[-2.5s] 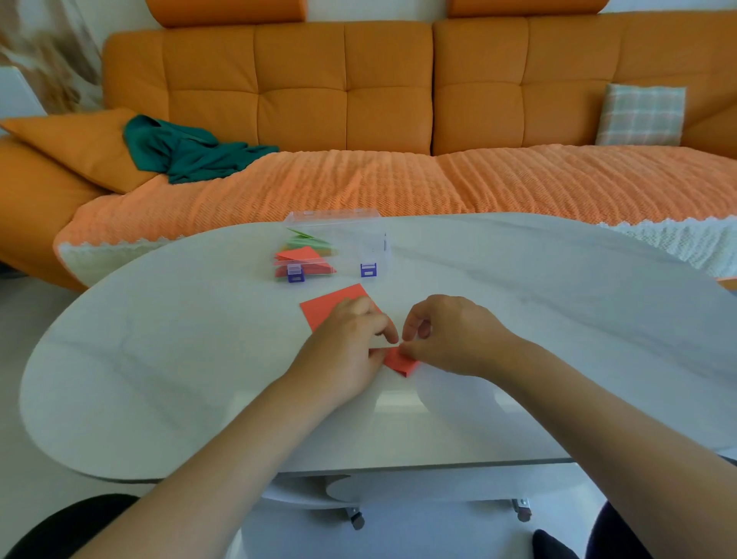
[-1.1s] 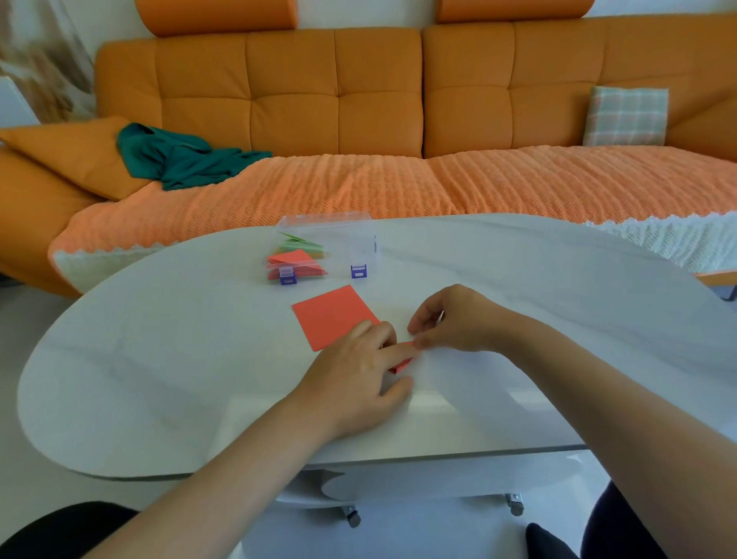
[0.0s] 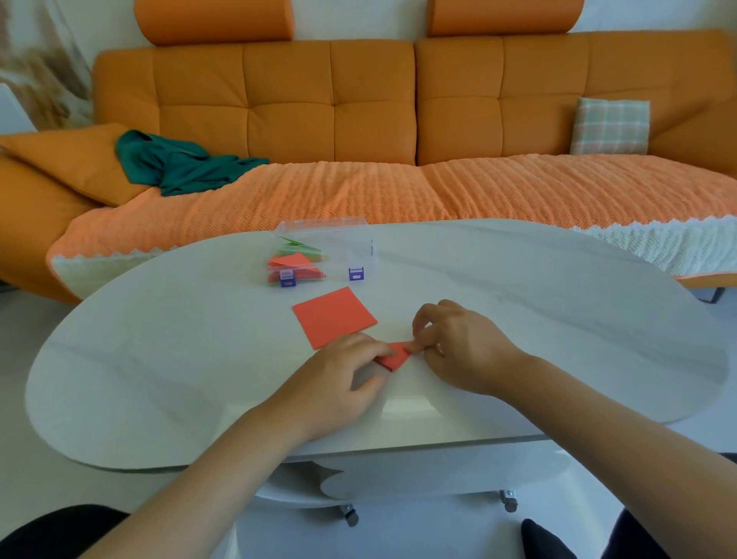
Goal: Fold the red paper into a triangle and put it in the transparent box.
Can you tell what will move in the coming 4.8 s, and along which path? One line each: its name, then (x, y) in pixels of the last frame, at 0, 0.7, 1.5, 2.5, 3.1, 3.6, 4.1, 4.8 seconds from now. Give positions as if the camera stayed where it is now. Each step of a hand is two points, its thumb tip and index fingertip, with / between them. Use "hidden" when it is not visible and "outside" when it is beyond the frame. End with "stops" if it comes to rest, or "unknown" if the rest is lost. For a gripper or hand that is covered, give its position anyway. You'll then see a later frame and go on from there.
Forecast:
red paper: (394, 356) (394, 354) (396, 347) (376, 336) (370, 343) (382, 314) (382, 328) (386, 342)
left hand: (383, 373)/(400, 354) (371, 389)/(398, 375) (389, 349)/(392, 353) (365, 320)/(365, 332) (370, 321)/(378, 326) (329, 312)/(337, 321) (370, 320)/(375, 334) (377, 317)/(373, 340)
right hand: (424, 339)/(410, 351) (420, 343)/(415, 353) (397, 353)/(403, 350) (408, 317)/(407, 324) (385, 316)/(384, 323) (407, 294)/(404, 304) (397, 308)/(393, 316) (387, 309)/(383, 323)

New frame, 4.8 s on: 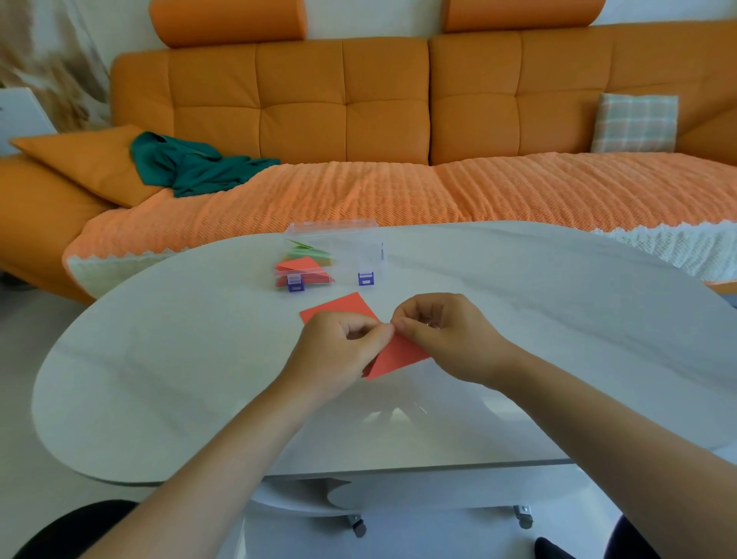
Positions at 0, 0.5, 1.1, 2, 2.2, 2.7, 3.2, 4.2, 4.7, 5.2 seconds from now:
red paper: (396, 354) (420, 311) (381, 304) (301, 260) stops
red paper: (343, 307) (343, 307) (343, 307) (343, 307) (343, 307) (343, 307) (343, 307) (278, 300) (268, 297) (263, 309)
left hand: (387, 327)/(383, 351) (362, 341)/(368, 355) (365, 297)/(367, 308) (267, 267)/(274, 246) (283, 275)/(288, 262) (278, 272)/(286, 262) (282, 270)/(282, 251) (339, 334)/(331, 319) (328, 335)/(329, 339) (329, 339)/(332, 329)
right hand: (398, 319)/(394, 334) (427, 280)/(418, 297) (392, 302)/(390, 310) (304, 255)/(314, 256) (305, 262)/(321, 261) (312, 253)/(304, 259) (317, 258)/(295, 257) (351, 323)/(341, 310) (357, 327)/(345, 325) (350, 335)/(346, 330)

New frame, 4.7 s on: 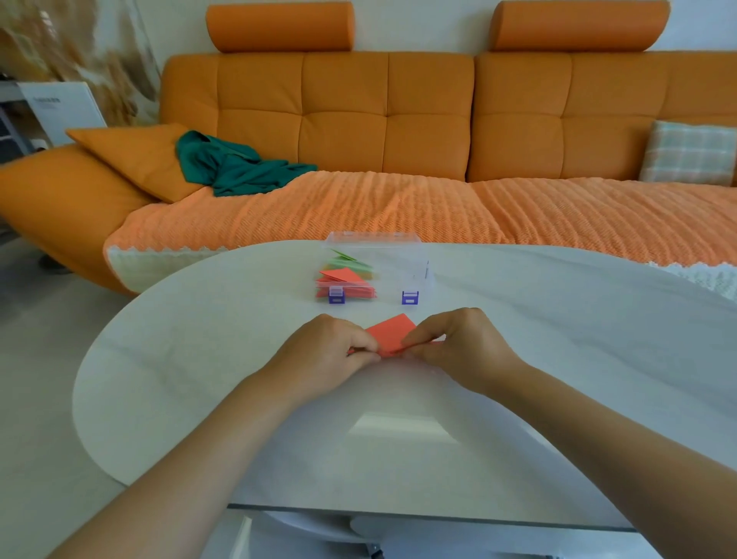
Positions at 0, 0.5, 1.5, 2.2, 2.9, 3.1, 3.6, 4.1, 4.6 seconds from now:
red paper: (390, 335) (387, 358) (435, 351) (442, 348) (443, 356) (447, 361) (456, 379) (457, 381) (463, 380)
left hand: (377, 356)/(377, 361) (380, 362)/(386, 352) (437, 351)/(432, 355) (454, 332)/(464, 313) (451, 333)/(464, 315) (455, 337)/(461, 320) (450, 349)/(461, 347) (466, 386)/(473, 383) (464, 410)/(460, 412)
right hand: (408, 351)/(400, 349) (401, 359)/(397, 354) (460, 337)/(443, 334) (471, 330)/(454, 333) (469, 330)/(445, 332) (467, 331)/(464, 342) (471, 352)/(474, 370) (460, 349)/(460, 338) (476, 355)/(465, 364)

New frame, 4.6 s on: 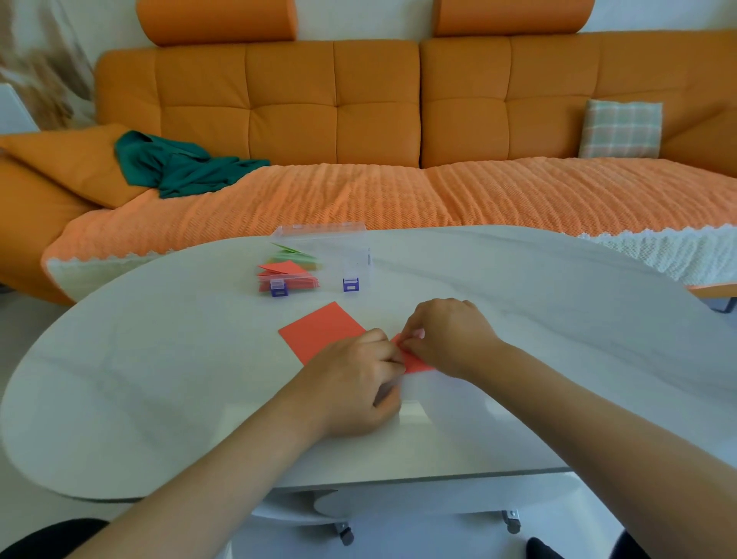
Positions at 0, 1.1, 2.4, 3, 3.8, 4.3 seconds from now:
red paper: (411, 358) (401, 354) (384, 361) (395, 363) (393, 355) (377, 371)
left hand: (391, 383)/(392, 386) (406, 404)/(418, 368) (384, 396)/(388, 368) (385, 399)/(399, 368) (377, 352)/(388, 355) (374, 343)/(377, 349)
right hand: (408, 332)/(401, 342) (429, 377)/(420, 384) (411, 385)/(393, 383) (449, 367)/(444, 371) (399, 353)/(392, 354) (387, 337)/(383, 350)

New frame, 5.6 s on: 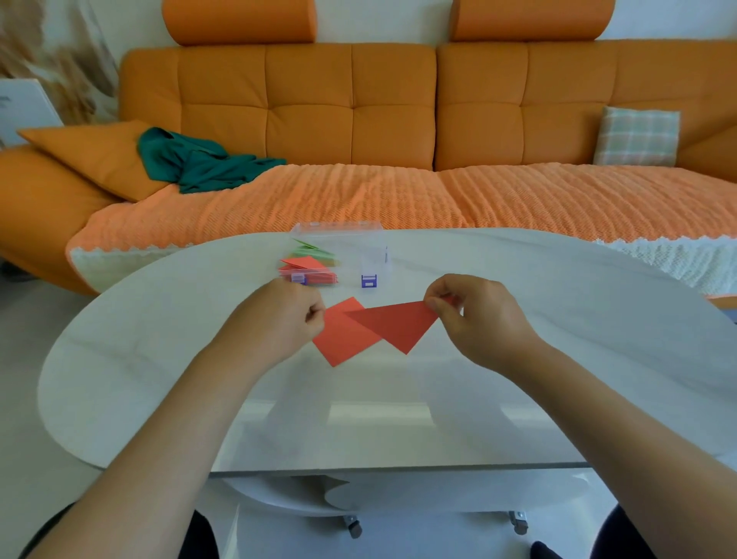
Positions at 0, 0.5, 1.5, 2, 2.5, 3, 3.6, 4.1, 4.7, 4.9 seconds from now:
red paper: (401, 324) (388, 351) (390, 318) (402, 328) (415, 351) (406, 373) (415, 372) (420, 366) stops
left hand: (314, 313)/(316, 326) (381, 327)/(388, 332) (385, 308)/(389, 306) (384, 317)/(386, 302) (388, 338)/(394, 331) (385, 353)/(393, 354) (409, 384)/(425, 367) (420, 394)/(428, 367) (424, 392)/(429, 367) (429, 392)/(433, 371)
right hand: (432, 299)/(427, 306) (418, 315)/(399, 297) (402, 316)/(406, 308) (408, 310)/(409, 324) (414, 330)/(416, 344) (398, 355)/(406, 349) (418, 356)/(418, 356) (433, 353)/(431, 346) (416, 361)/(428, 348) (418, 361)/(428, 346)

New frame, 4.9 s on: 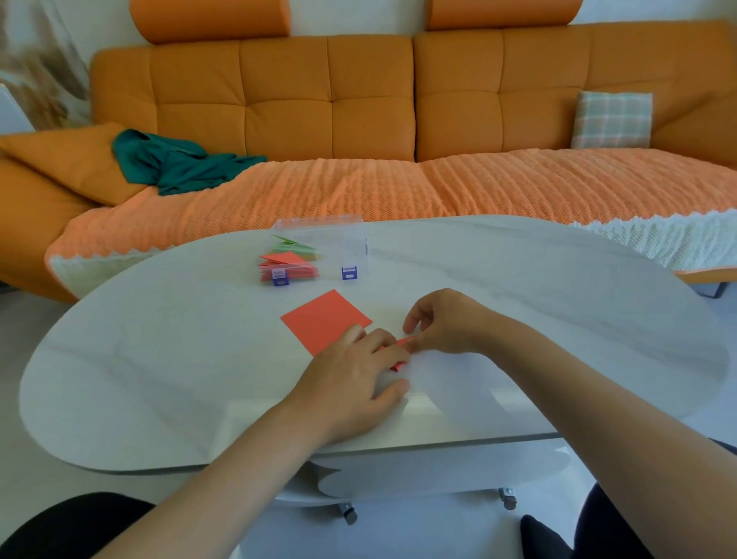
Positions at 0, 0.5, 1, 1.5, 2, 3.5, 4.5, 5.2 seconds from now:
red paper: (401, 352) (396, 353) (389, 344) (374, 346) (360, 330) (373, 332) (353, 286) (286, 243)
left hand: (406, 375)/(411, 356) (392, 392)/(403, 371) (392, 352)/(389, 351) (375, 318)/(379, 326) (350, 313)/(355, 320) (365, 312)/(369, 322) (337, 283)/(340, 293) (241, 256)/(244, 239)
right hand: (397, 347)/(407, 333) (399, 346)/(406, 334) (403, 348)/(398, 338) (389, 320)/(385, 327) (399, 311)/(393, 317) (372, 305)/(370, 314) (363, 283)/(363, 288) (292, 236)/(299, 242)

